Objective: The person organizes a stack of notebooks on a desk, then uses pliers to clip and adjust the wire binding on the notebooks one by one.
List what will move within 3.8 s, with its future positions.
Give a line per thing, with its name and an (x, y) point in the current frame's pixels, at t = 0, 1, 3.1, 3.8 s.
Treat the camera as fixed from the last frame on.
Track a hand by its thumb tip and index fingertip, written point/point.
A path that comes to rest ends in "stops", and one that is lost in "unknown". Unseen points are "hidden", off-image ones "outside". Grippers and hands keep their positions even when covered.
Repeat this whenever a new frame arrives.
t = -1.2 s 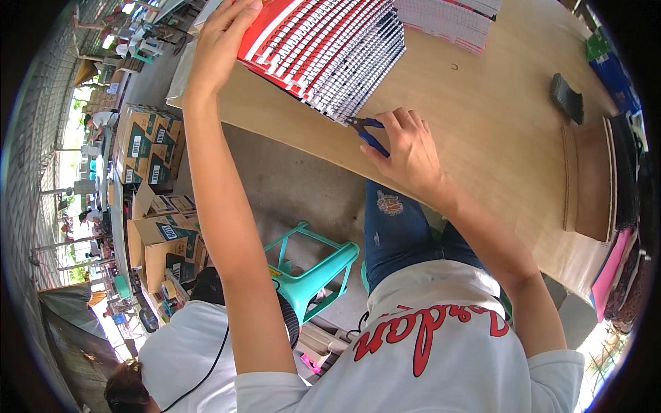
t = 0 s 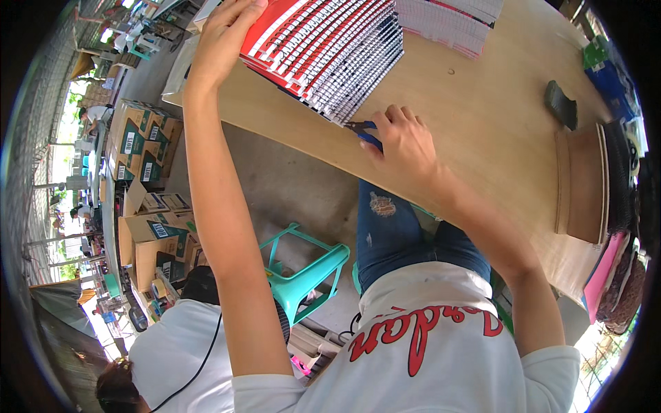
stack of red spiral notebooks: (325, 52) (325, 52) (338, 84) outside
blue-handled pliers: (365, 133) (363, 132) (478, 119) (478, 119)
left hand: outside (263, 4)/outside (299, 97)/(311, 93) outside
right hand: (367, 140)/(380, 125) (369, 147)/(375, 127) (379, 92)/(357, 91) outside

